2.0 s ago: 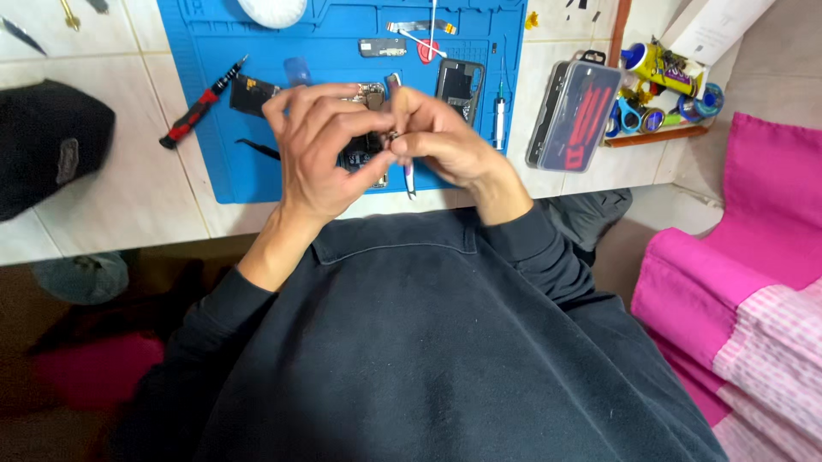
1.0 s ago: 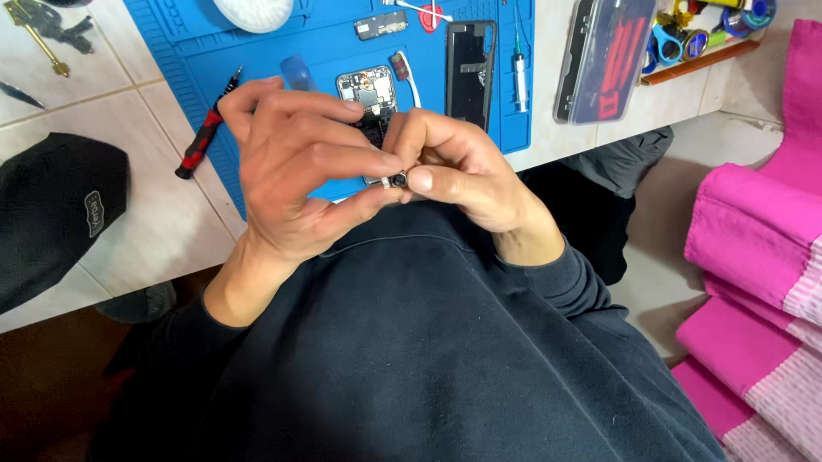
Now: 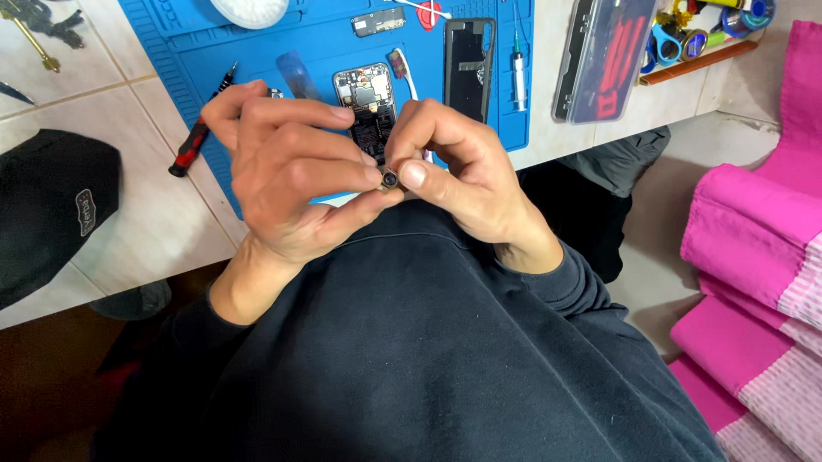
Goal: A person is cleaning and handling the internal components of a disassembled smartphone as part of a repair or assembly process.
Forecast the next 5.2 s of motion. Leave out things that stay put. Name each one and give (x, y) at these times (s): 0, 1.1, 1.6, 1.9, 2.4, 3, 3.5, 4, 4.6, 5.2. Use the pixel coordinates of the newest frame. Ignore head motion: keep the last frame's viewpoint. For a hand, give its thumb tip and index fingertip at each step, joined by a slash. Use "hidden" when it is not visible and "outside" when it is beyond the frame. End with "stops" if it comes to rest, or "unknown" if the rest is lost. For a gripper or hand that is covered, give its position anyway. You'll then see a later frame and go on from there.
small phone camera module: (389, 180) (387, 163) (387, 166) (388, 162) (402, 164) (397, 168) (401, 180) (400, 186) (396, 183) (382, 165)
left hand: (402, 186)/(375, 171) (390, 180)/(381, 174) (392, 187)/(380, 181) (393, 174)/(377, 169) (382, 154)/(376, 161) (372, 156)/(377, 170) (401, 177)/(391, 153) (401, 182)/(393, 175) (407, 175)/(394, 162) (387, 163)/(378, 152)
right hand: (404, 166)/(396, 172) (410, 168)/(411, 168) (413, 176)/(412, 172) (408, 165)/(413, 165) (393, 180)/(395, 153) (404, 177)/(406, 158) (410, 184)/(408, 162) (412, 193)/(410, 171) (413, 165)/(404, 169) (419, 18)/(423, 8)

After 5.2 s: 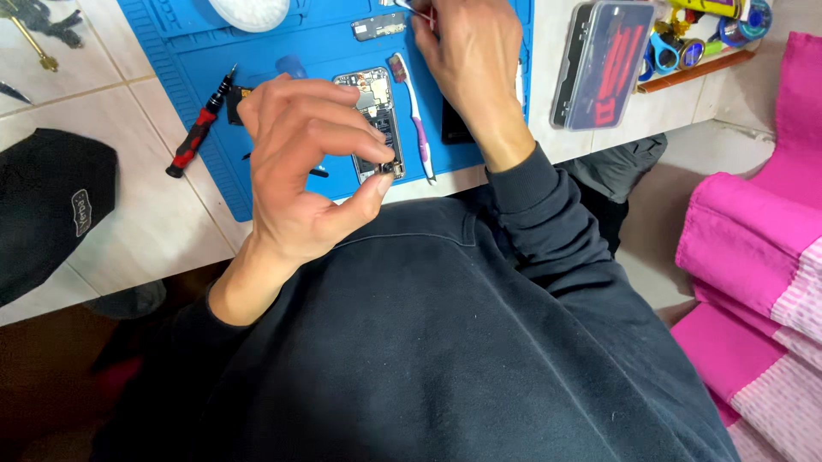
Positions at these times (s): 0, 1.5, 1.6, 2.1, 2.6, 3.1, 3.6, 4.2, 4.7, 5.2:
small phone camera module: (384, 168) (374, 150) (375, 152) (388, 199) (385, 212) (396, 204) (395, 204) (393, 197) (395, 203) (391, 210)
white cotton swab: hidden (422, 53) (440, 85) (447, 158) (454, 134) (491, 193) (455, 203) (444, 211) (477, 191) (496, 160)
left hand: (389, 166)/(380, 155) (380, 152)/(367, 139) (378, 151)/(366, 140) (398, 197)/(375, 182) (394, 214)/(373, 195) (401, 203)/(382, 193) (406, 200)/(387, 189) (402, 192)/(384, 183) (401, 201)/(383, 191) (395, 214)/(378, 196)
right hand: (423, 21)/(427, 11) (419, 55)/(430, 64) (416, 87)/(440, 80) (464, 144)/(452, 156) (462, 143)/(460, 90) (467, 211)/(467, 193) (428, 206)/(443, 193) (409, 196)/(430, 194) (448, 189)/(471, 184) (487, 222)/(478, 160)

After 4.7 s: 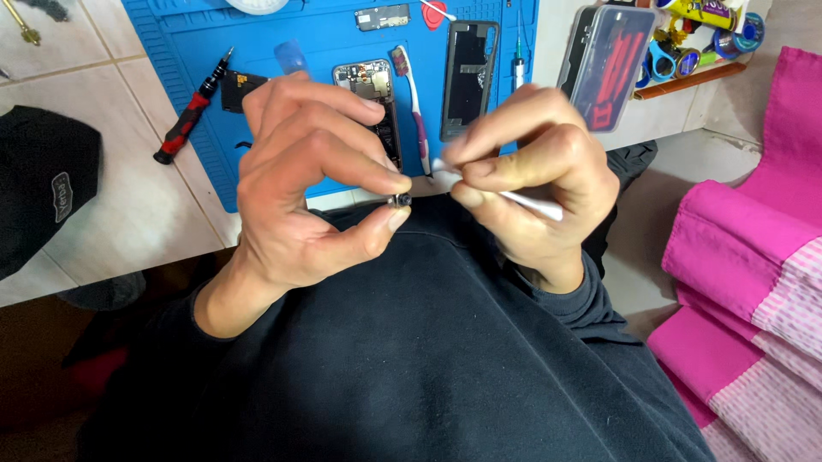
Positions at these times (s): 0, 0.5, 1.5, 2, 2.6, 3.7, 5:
white cotton swab: (498, 191) (521, 160) (476, 207) (472, 208) (464, 210) (467, 204) (464, 211)
right hand: (458, 188)/(481, 183) (498, 223)/(490, 159) (454, 204)/(437, 203) (447, 209)/(436, 207) (437, 199)/(439, 198) (442, 193)/(447, 190) (432, 202)/(440, 198)

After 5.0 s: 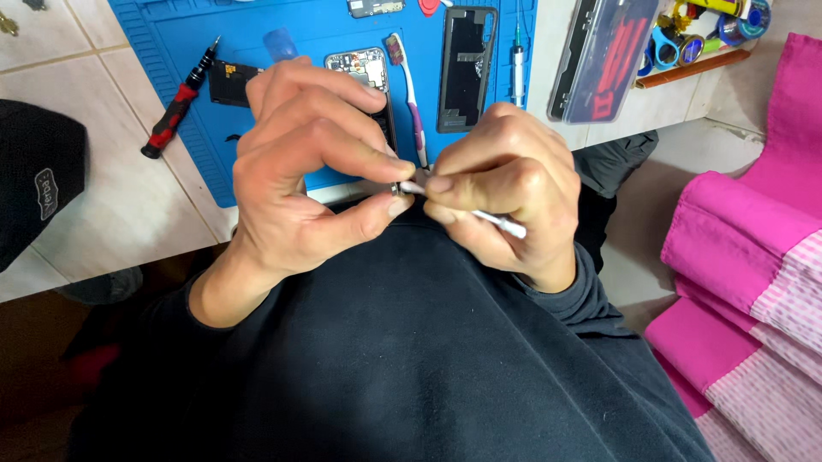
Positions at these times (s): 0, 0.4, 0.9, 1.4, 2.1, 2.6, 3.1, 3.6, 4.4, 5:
small phone camera module: (398, 189) (398, 186) (398, 193) (396, 200) hidden hidden (405, 204) (402, 206) stops
white cotton swab: (464, 208) (504, 195) (446, 181) (433, 181) (411, 155) (435, 147) (504, 177) (465, 203) (447, 196) (440, 203)
left hand: (407, 188)/(394, 176) (403, 187)/(385, 171) (397, 203)/(390, 174) (395, 216)/(395, 180) (391, 118)/(391, 129) (400, 123)/(398, 143) (426, 177)/(410, 180) (430, 175)/(409, 178) (427, 175)/(400, 181) (424, 184)/(400, 185)
right hand: (431, 199)/(439, 194) (457, 217)/(466, 206) (418, 196)/(442, 169) (416, 202)/(427, 176) (392, 162)/(417, 155) (412, 154)/(434, 167) (482, 194)/(481, 168) (448, 209)/(465, 188) (442, 207)/(449, 184) (435, 199)/(448, 182)

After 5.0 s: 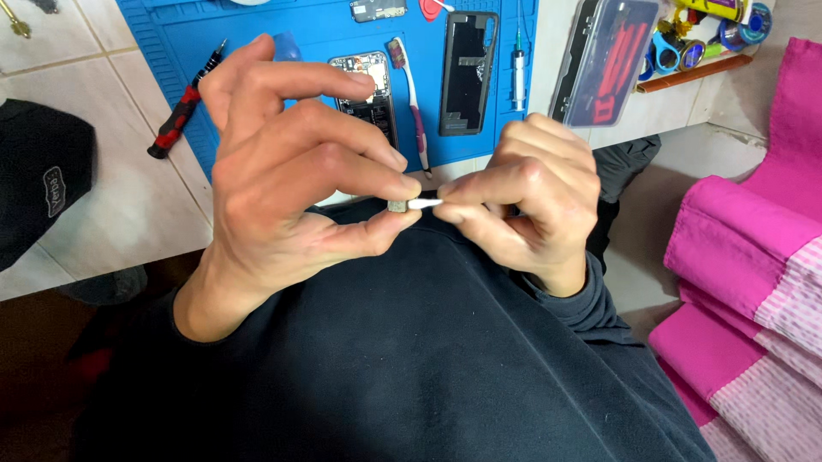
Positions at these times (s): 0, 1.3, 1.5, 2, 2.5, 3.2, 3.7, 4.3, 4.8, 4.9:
small phone camera module: (399, 205) (396, 196) (389, 185) (388, 182) (389, 182) (384, 163) (384, 163) (383, 163) (382, 166) (388, 168)
white cotton swab: (443, 201) (519, 152) (450, 94) (425, 78) stops
purple and white toothbrush: (414, 103) (414, 103) (414, 103) (414, 103) (421, 112) (467, 167) (465, 179) (468, 174) (469, 173) (472, 191)
left hand: (428, 183)/(403, 184) (428, 185)/(398, 182) (418, 171)/(393, 171) (416, 162)/(387, 162) (416, 175)/(393, 168) (406, 154)/(383, 151) (407, 154)/(379, 148) (408, 155)/(383, 149) stops
right hand: (438, 198)/(451, 182) (513, 155)/(519, 145) (446, 81)/(475, 115) (413, 124)/(434, 126) (427, 129)/(441, 128) (491, 187)/(505, 169) (483, 197)/(504, 179) (487, 193)/(508, 174) (486, 198)/(507, 179) (486, 202)/(508, 184)

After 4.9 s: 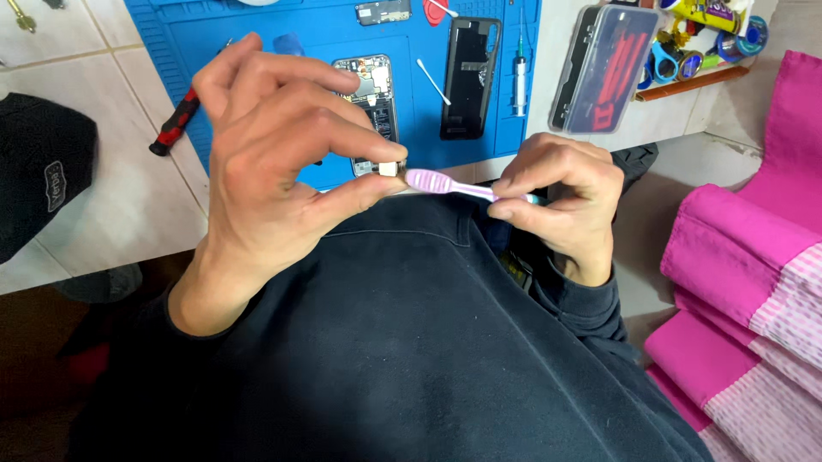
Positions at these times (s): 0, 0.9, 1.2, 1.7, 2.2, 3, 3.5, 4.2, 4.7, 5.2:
small phone camera module: (390, 168) (387, 168) (388, 169) (373, 159) (360, 149) (343, 121) (353, 143) (353, 118) (348, 113) (341, 90)
purple and white toothbrush: (475, 191) (471, 187) (473, 189) (564, 80) (425, 23) (421, 29) stops
left hand: (409, 162)/(388, 154) (411, 162)/(384, 156) (408, 162)/(385, 152) (396, 152)/(374, 149) (387, 147)/(351, 140) (370, 133)/(329, 113) (357, 150)/(342, 149) (356, 141)/(340, 110) (355, 108)/(338, 107) (348, 89)/(328, 83)
right hand: (486, 203)/(507, 186) (483, 205)/(501, 185) (485, 200)/(507, 183) (573, 109)/(585, 101) (432, 37)/(442, 40) (407, 61)/(419, 54) (362, 152)/(354, 145) (366, 112)/(373, 123) (357, 111)/(363, 119) (390, 89)/(390, 83)

